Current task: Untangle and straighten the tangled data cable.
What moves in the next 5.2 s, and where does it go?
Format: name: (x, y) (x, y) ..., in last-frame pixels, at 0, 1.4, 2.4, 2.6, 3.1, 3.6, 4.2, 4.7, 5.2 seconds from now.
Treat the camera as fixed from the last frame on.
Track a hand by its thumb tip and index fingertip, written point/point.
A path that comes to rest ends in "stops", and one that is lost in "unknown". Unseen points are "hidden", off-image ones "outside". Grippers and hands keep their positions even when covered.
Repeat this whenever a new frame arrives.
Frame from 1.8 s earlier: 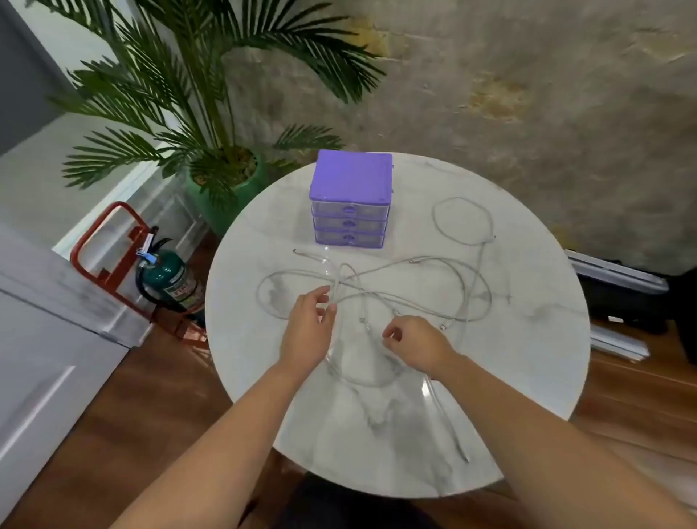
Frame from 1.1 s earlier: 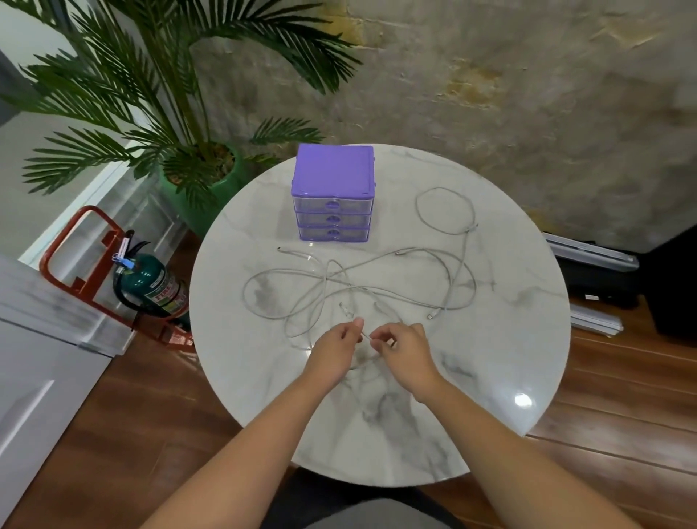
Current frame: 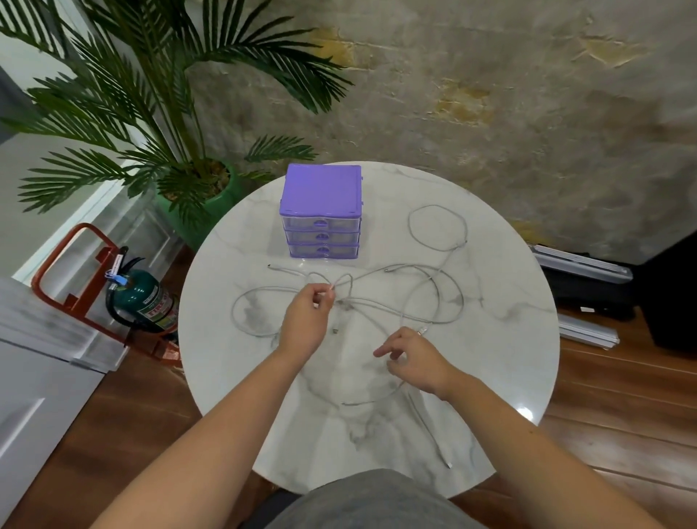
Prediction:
white data cable: (419, 289) (412, 309) (402, 317) (418, 317) (390, 293) (417, 291) (408, 264) (447, 258) (442, 270)
left hand: (330, 290)/(330, 287) (316, 281)/(326, 287) (246, 248)/(258, 242) (223, 251)/(235, 246) (348, 271)/(360, 280) (331, 255)/(339, 267) (291, 223)/(303, 231) (361, 264)/(371, 274) (383, 269)/(392, 284)
right hand: (395, 362)/(374, 357) (377, 324)/(375, 313) (400, 315)/(411, 341) (421, 315)/(421, 334) (384, 284)/(391, 306) (441, 296)/(445, 326) (537, 321)/(531, 335) (568, 330)/(559, 331) (509, 300)/(501, 284)

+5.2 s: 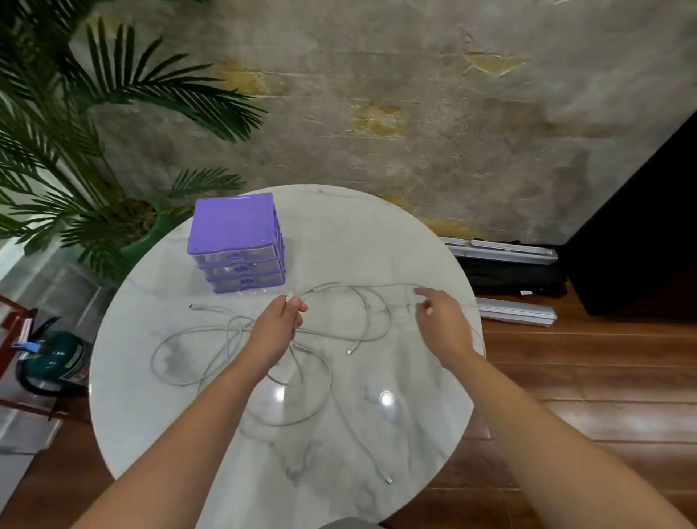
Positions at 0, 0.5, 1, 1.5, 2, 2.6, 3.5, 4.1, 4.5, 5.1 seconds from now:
white data cable: (354, 286) (312, 290) (329, 322) (346, 353) (332, 367) (325, 351) (316, 366) (304, 374) (287, 351) (315, 318)
white data cable: (278, 425) (278, 425) (278, 425) (278, 425) (278, 425) (281, 429) (264, 420) (263, 425) (263, 426) (320, 317)
left hand: (294, 295)/(304, 309) (272, 288)/(286, 296) (180, 294)/(192, 294) (200, 305)/(213, 310) (185, 291)/(203, 285) (195, 284)/(211, 276) (209, 275)/(231, 271) (209, 280)/(235, 274) (176, 280)/(192, 283) (125, 290)/(140, 291)
right hand: (423, 304)/(415, 289) (323, 287)/(329, 309) (392, 315)/(408, 338) (406, 348)/(417, 365) (383, 334)/(392, 356) (340, 296)/(337, 279) (259, 272)/(260, 282) (235, 305)/(232, 310) (269, 310)/(291, 329) (347, 299)/(369, 324)

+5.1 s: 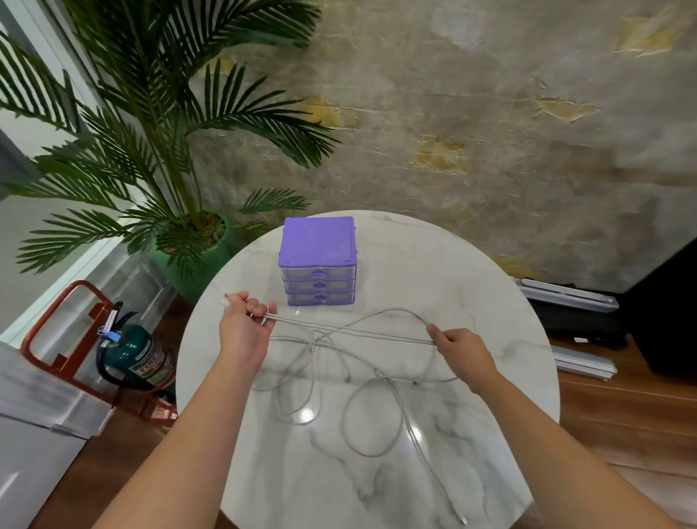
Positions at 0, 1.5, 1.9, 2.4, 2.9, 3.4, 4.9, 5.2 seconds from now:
white data cable: (403, 340) (405, 327) (417, 329) (433, 344) (417, 341) (421, 339) (403, 383) (390, 387)
white data cable: (403, 340) (409, 330) (422, 332) (440, 346) (424, 341) (423, 339) (404, 383) (390, 387)
left hand: (233, 294)/(247, 297) (344, 301)/(348, 315) (343, 303)/(351, 316) (347, 313)/(352, 325) (354, 326)/(360, 336) (362, 328)/(367, 339) (257, 319)/(274, 332) (246, 320)/(265, 332)
right hand: (431, 325)/(455, 352) (458, 349)/(456, 370) (486, 357)/(484, 377) (523, 376)/(515, 386) (523, 365)/(512, 376) (480, 344)/(470, 339) (480, 389)/(495, 397) (432, 357)/(439, 379)

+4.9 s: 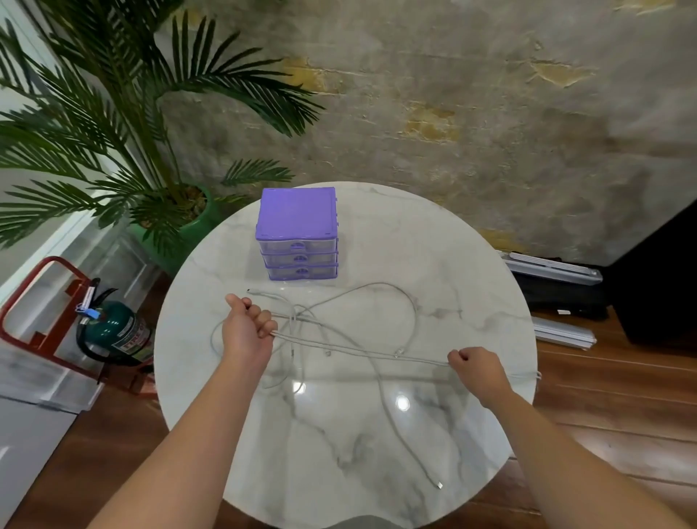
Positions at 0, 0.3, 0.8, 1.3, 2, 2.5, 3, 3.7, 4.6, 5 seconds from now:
white data cable: (381, 356) (369, 359) (334, 364) (364, 370) (382, 379) (372, 373) (343, 357) (344, 318) (365, 328) (368, 363)
white data cable: (381, 356) (369, 359) (334, 364) (364, 370) (382, 379) (372, 373) (343, 357) (344, 318) (365, 328) (368, 363)
white data cable: (379, 284) (379, 284) (377, 284) (376, 328) (384, 282) (389, 284) (388, 283) (371, 279) (369, 330) (368, 365)
left hand: (232, 293)/(249, 306) (219, 294)/(240, 307) (232, 294)/(250, 298) (241, 284)/(264, 291) (258, 280)/(278, 284) (260, 282)/(284, 282) (257, 275)/(280, 271) (232, 278)/(241, 285) (346, 294)/(343, 298) (382, 308)/(382, 324)
right hand: (459, 360)/(473, 368) (413, 329)/(419, 351) (290, 319)/(287, 320) (347, 272)/(339, 280) (371, 299)/(358, 304) (320, 317)/(304, 316) (314, 323)/(307, 333) (352, 302)/(378, 330) (385, 297)/(404, 325) (382, 284)/(394, 320)

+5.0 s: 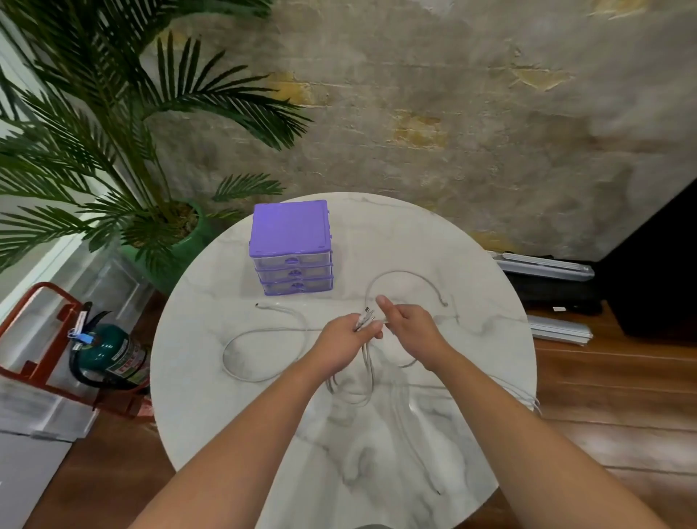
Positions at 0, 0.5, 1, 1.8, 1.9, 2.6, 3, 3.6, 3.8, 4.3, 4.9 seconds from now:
white data cable: (368, 376) (379, 312) (375, 294) (370, 302) (372, 298) (375, 310) (381, 322) (386, 311) (373, 302) (339, 305) (390, 332)
white data cable: (368, 376) (379, 312) (375, 294) (370, 302) (372, 298) (375, 310) (381, 322) (386, 311) (373, 302) (339, 305) (390, 332)
white data cable: (368, 376) (379, 312) (375, 294) (370, 302) (372, 298) (375, 310) (381, 322) (386, 322) (373, 313) (339, 305) (390, 332)
left hand: (380, 320)/(381, 336) (336, 302)/(340, 316) (320, 296)/(327, 307) (279, 301)/(285, 313) (279, 301)/(286, 311) (264, 305)/(272, 315) (274, 310)/(281, 320) (291, 303)/(298, 316) (293, 301)/(299, 313) (304, 307)/(308, 319) (252, 292)/(265, 308)
right hand: (378, 296)/(392, 332) (421, 344)/(419, 357) (419, 305)/(445, 336) (457, 321)/(463, 348) (460, 314)/(470, 342) (487, 338)/(479, 341) (513, 348)/(512, 352) (499, 346)/(502, 327) (401, 314)/(411, 279) (344, 306)/(372, 326) (510, 306)/(514, 339)

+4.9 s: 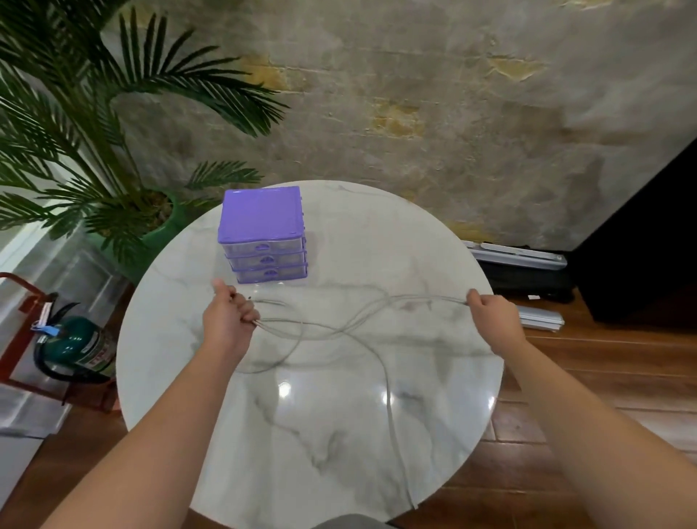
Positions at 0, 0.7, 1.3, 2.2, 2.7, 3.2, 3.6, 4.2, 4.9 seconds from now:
white data cable: (359, 316) (346, 320) (351, 324) (346, 342) (336, 343) (310, 343) (324, 347) (306, 346) (391, 339)
white data cable: (359, 316) (346, 320) (351, 324) (346, 342) (336, 343) (310, 343) (324, 347) (306, 346) (391, 339)
white data cable: (359, 316) (346, 320) (351, 324) (346, 342) (336, 343) (310, 343) (324, 347) (306, 346) (391, 339)
white data cable: (321, 325) (321, 325) (321, 325) (321, 325) (321, 325) (272, 320) (265, 318) (270, 362) (304, 401)
left hand: (219, 278)/(231, 294) (193, 281)/(211, 292) (192, 287)/(213, 289) (193, 306)/(209, 313) (178, 299)/(202, 312) (195, 298)/(212, 307) (200, 298)/(221, 299) (199, 296)/(228, 286) (201, 286)/(217, 286)
right hand: (476, 290)/(480, 322) (363, 304)/(362, 311) (375, 303)/(389, 342) (451, 334)/(445, 341) (332, 312)/(333, 319) (300, 323)/(306, 316) (296, 306)/(288, 307) (263, 315)/(255, 317) (272, 309)/(284, 331)

